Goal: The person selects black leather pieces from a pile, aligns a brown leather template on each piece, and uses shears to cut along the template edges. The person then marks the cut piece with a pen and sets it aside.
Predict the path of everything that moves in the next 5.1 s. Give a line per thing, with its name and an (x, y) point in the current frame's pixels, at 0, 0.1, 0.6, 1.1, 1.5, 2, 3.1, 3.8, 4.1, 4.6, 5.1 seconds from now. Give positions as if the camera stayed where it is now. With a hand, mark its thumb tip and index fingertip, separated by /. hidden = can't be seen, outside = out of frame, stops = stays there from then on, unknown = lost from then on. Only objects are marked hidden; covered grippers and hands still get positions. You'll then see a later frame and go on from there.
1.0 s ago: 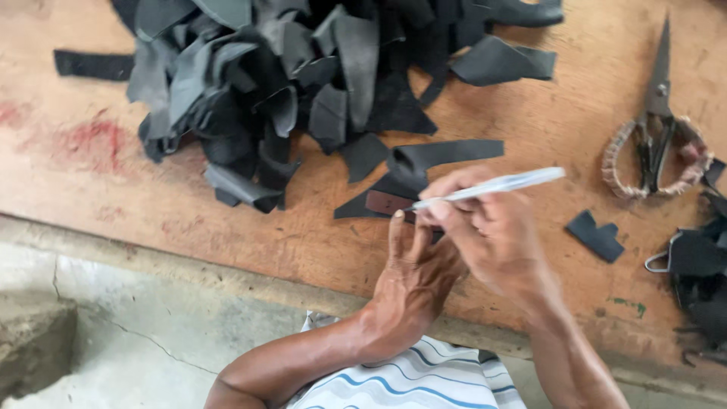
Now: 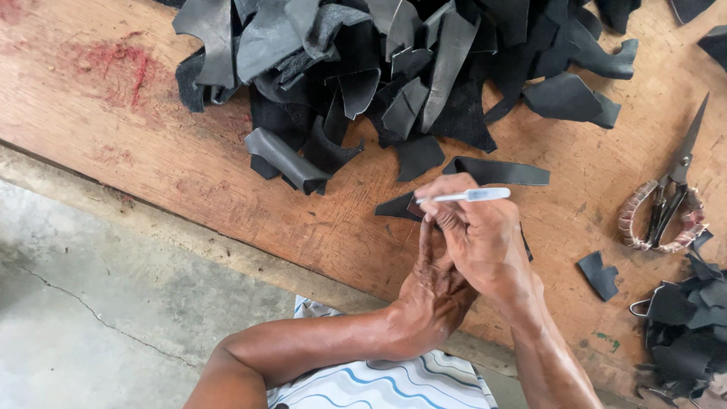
white translucent pen: (463, 197) (457, 200) (479, 193) (484, 213) (522, 233) (486, 208) (584, 282) (583, 284) (581, 279) (529, 254) (554, 223)
left hand: (460, 307)/(484, 274) (460, 308)/(484, 275) (461, 307)/(491, 275) (451, 302)/(490, 275) (448, 296)/(486, 267) (450, 293)/(493, 272) (429, 293)/(494, 256) (423, 299)/(490, 260) (426, 298)/(494, 258) (434, 296)/(491, 258) (440, 299)/(488, 265)
right hand: (424, 206)/(424, 191) (423, 211)/(419, 198) (436, 197)/(435, 184) (443, 211)/(442, 199) (481, 229)/(476, 216) (448, 210)/(444, 197) (543, 274)/(539, 259) (547, 277)/(543, 262) (549, 273)/(545, 258) (503, 256)/(500, 235) (502, 223)/(497, 211)

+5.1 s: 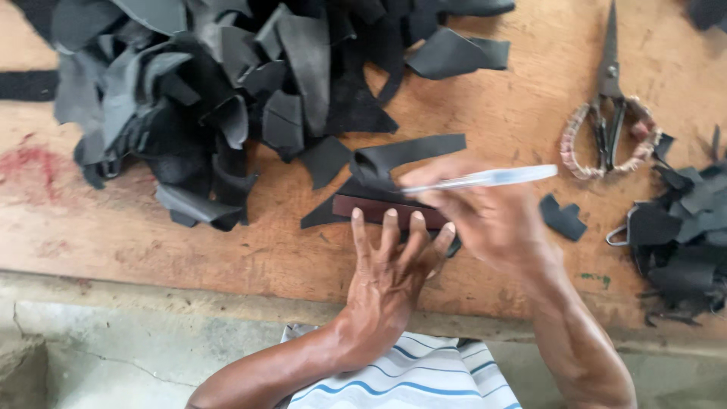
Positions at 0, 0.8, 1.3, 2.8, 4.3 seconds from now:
white translucent pen: (479, 180) (542, 233) (544, 246) (519, 260) (480, 262)
left hand: (415, 282)/(450, 236) (420, 282)/(448, 222) (410, 259)/(442, 221) (404, 238)/(459, 222) (421, 232)/(443, 232)
right hand: (430, 194)/(420, 184) (496, 231)/(502, 223) (499, 244)/(505, 230) (470, 251)/(479, 241) (439, 251)/(437, 236)

